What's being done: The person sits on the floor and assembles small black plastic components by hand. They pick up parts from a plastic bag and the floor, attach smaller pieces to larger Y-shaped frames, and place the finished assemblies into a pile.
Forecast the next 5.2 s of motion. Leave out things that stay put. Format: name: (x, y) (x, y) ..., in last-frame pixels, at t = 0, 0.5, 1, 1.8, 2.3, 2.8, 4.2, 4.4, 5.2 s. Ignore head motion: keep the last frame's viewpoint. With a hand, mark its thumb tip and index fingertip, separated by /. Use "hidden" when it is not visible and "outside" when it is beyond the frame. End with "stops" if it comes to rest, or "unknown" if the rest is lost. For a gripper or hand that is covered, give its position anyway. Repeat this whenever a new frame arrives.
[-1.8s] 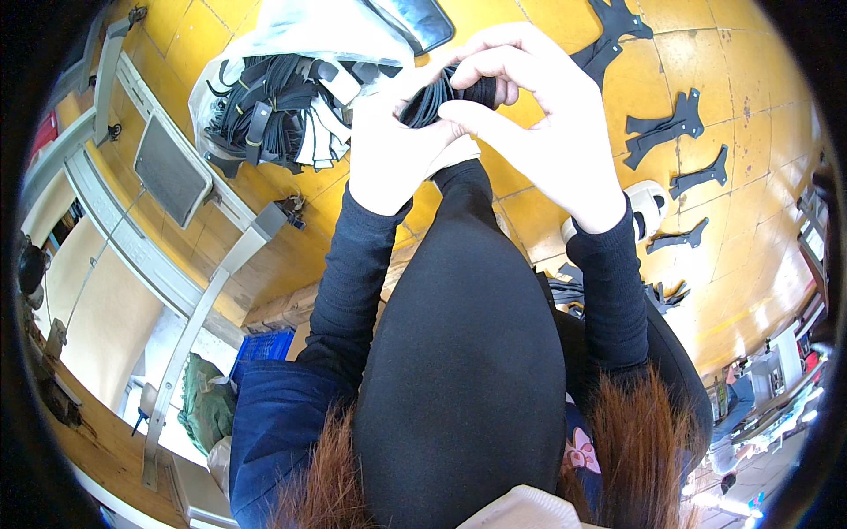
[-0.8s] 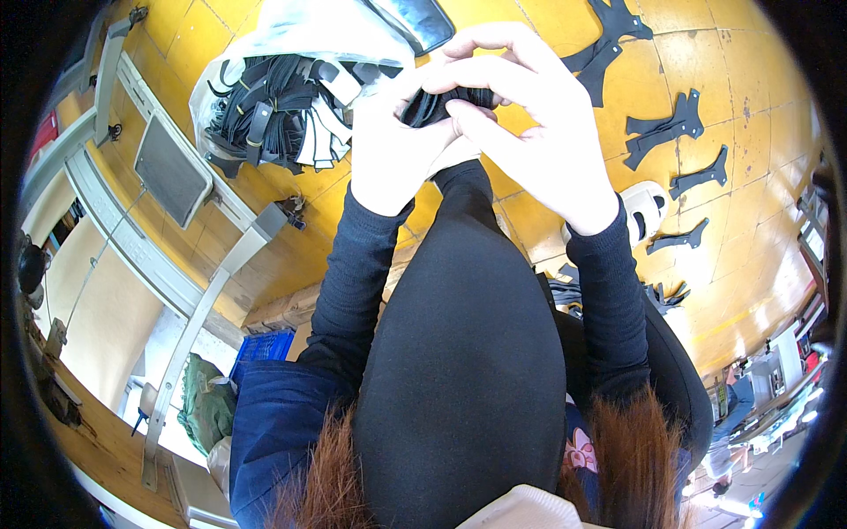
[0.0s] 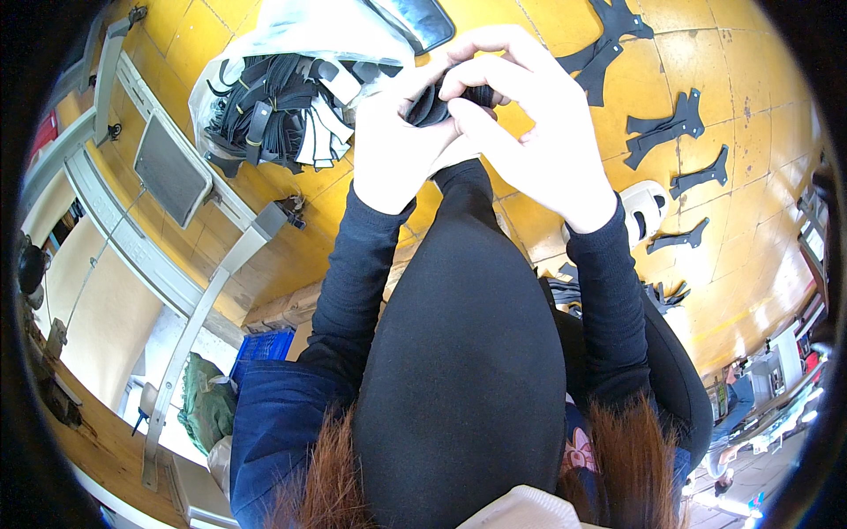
stack of small black pieces: (443, 101) (452, 97) (458, 92) (454, 90) (444, 111) hidden (810, 351) (800, 382) (743, 429)
black Y-shaped piece with white underside: hidden hidden hidden hidden hidden hidden (566, 287) (558, 283) (640, 295)
left hand: (472, 121)/(451, 58) (460, 112)/(451, 60) (486, 131)/(451, 57) (477, 121)/(447, 51) (427, 110)/(459, 88) (430, 130)/(456, 96) unknown
right hand: (459, 112)/(456, 93) (450, 111)/(467, 93) (459, 101)/(462, 61) (459, 102)/(466, 58) (445, 157)/(419, 91) (443, 146)/(418, 111) (564, 300)/(565, 296) (547, 281)/(551, 277) (626, 288)/(622, 286)

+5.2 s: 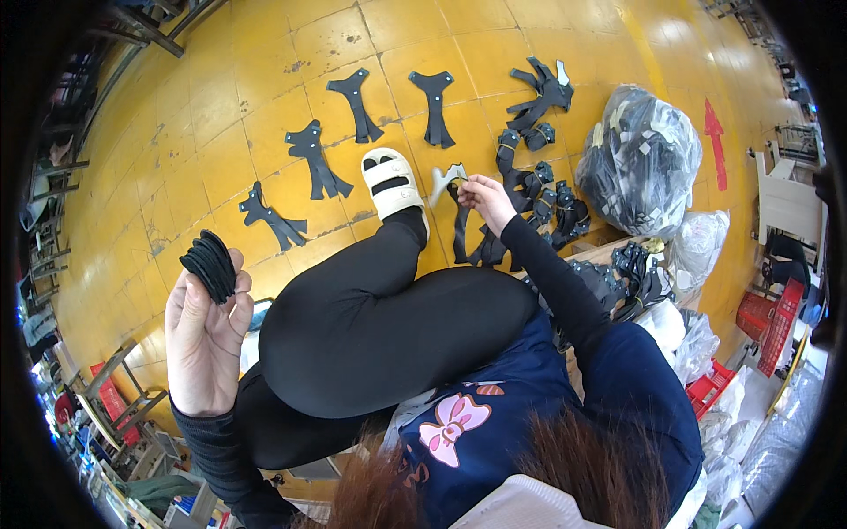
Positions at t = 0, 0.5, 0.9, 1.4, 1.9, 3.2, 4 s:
stack of small black pieces: (209, 266) (201, 273) (202, 269) (190, 272) (189, 272) (184, 264) (180, 264)
right hand: (466, 185)/(465, 190) (480, 217)/(482, 219) (484, 210)/(485, 216) (589, 163)/(584, 166) (556, 212)/(554, 214) (555, 368)/(562, 374) (558, 360)/(565, 372)

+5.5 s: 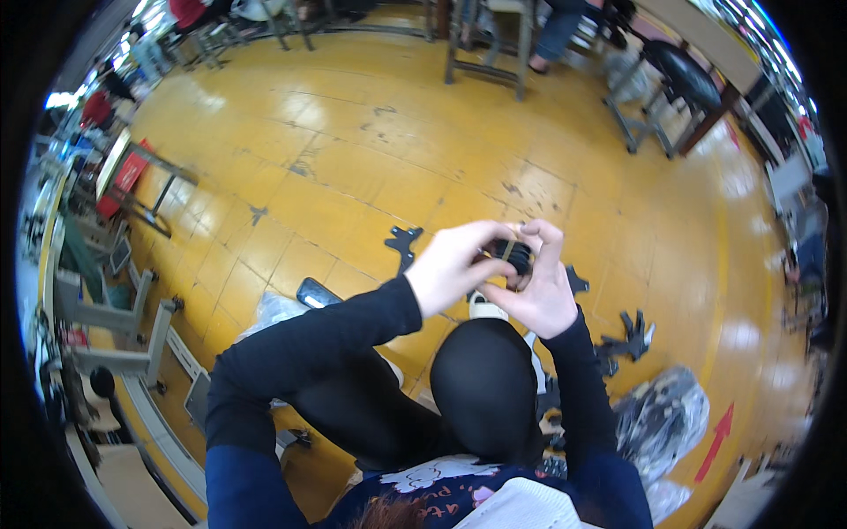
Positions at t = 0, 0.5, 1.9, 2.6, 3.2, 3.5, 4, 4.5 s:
stack of small black pieces: (510, 255) (499, 204) (480, 169) (378, 264) (366, 271) stops
black Y-shaped piece with white underside: (526, 352) (526, 352) (526, 352) (526, 352) (526, 352) (526, 352) (520, 348) (563, 360)
yellow rubber band: (508, 250) (547, 215) (466, 173) hidden hidden hidden hidden hidden
left hand: (503, 265)/(508, 237) (481, 208)/(493, 187) (462, 181)/(465, 173) (377, 266)/(379, 263) (341, 317)/(343, 311) (309, 281)/(314, 276) (422, 226)/(427, 222) (450, 266)/(457, 265)
right hand: (494, 276)/(534, 232) (606, 239)/(585, 204) (522, 270)/(518, 241) (571, 343)/(560, 314) (538, 356)/(522, 338) (528, 363)/(529, 353) (524, 370)/(536, 360) (546, 386)/(558, 368)

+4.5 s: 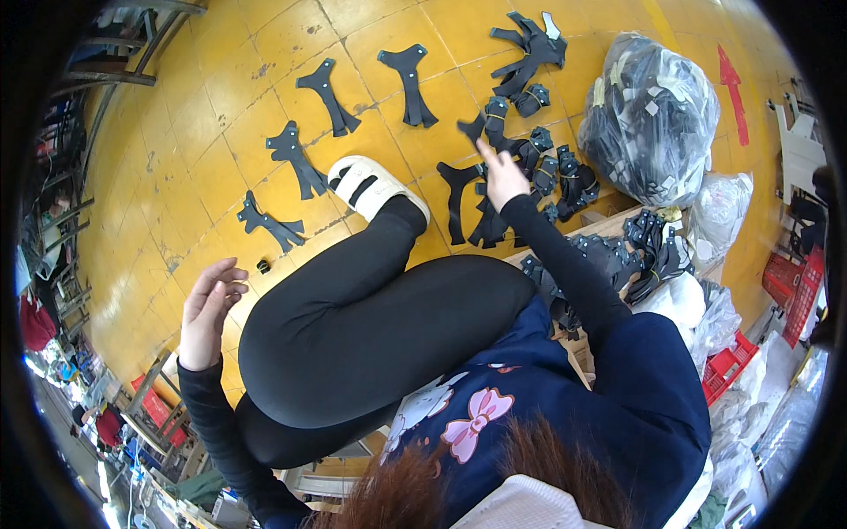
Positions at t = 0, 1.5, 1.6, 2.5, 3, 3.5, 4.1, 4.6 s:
bunch of black Y-shaped pieces: (490, 218) (186, 269) (182, 269) (152, 334) (158, 331) (198, 233) (154, 313) (139, 338)
left hand: (219, 285)/(231, 262) (193, 288)/(207, 277) (188, 299)/(200, 291) (156, 343)/(168, 334) (172, 339)/(179, 328) (261, 274)/(226, 230) (139, 328)/(145, 298) (119, 359)/(132, 337)
right hand: (488, 178)/(480, 151) (466, 178)/(461, 158) (490, 186)/(483, 165) (508, 193)/(504, 167) (505, 196)/(499, 175) (383, 214)/(346, 192) (466, 133)/(467, 119) (515, 162)/(519, 153)

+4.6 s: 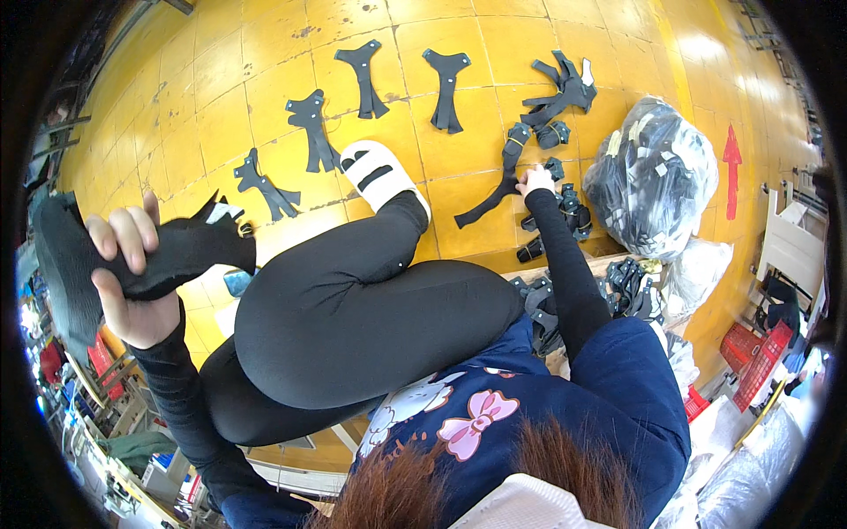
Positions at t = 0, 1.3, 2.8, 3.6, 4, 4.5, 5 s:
bunch of black Y-shaped pieces: (132, 262) (153, 184) (142, 173) (183, 287) (201, 212) (216, 202) (214, 389)
yellow rubber band: hidden (223, 208) hidden (163, 298) (222, 151) (221, 181) hidden
left hand: (89, 286)/(112, 263) (175, 181)/(197, 168) (159, 183)/(161, 143) (295, 218)/(294, 188) (234, 223)/(236, 197) (219, 274)/(213, 222) (243, 380)/(224, 390)
right hand: (518, 188)/(524, 180) (239, 168)/(239, 150) (217, 208)/(200, 112) (220, 321)/(163, 318) (208, 209)/(200, 82) (240, 148)/(224, 118) (223, 169)/(204, 129)

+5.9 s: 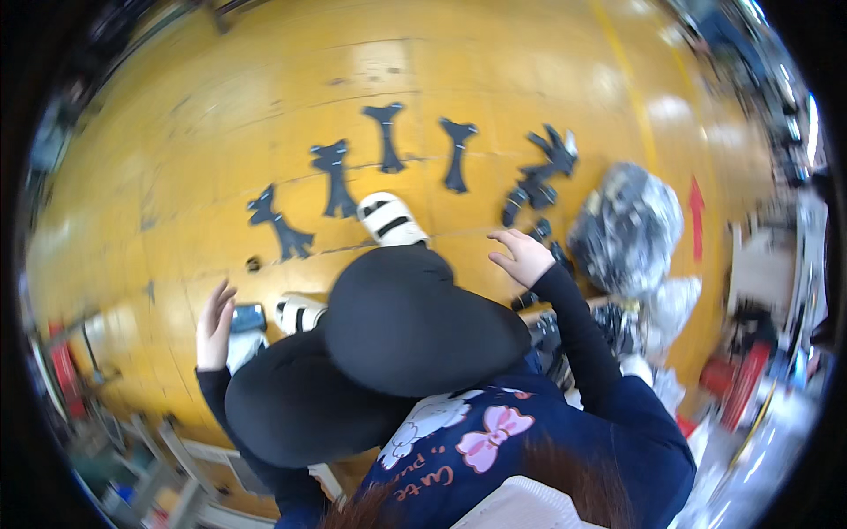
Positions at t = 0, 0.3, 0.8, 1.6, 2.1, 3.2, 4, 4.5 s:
banded bundle of black Y-shaped pieces: hidden (559, 342) (559, 346) (543, 270) (461, 223) stops
left hand: (232, 308)/(227, 284) (253, 258)/(261, 225) unknown
right hand: (489, 252)/(488, 233) (565, 304)/(570, 292) (545, 357)/(561, 356) (541, 284)/(549, 277) (533, 348)/(554, 336) (543, 358)/(543, 357) (532, 380)/(543, 378) (544, 384)/(548, 372)

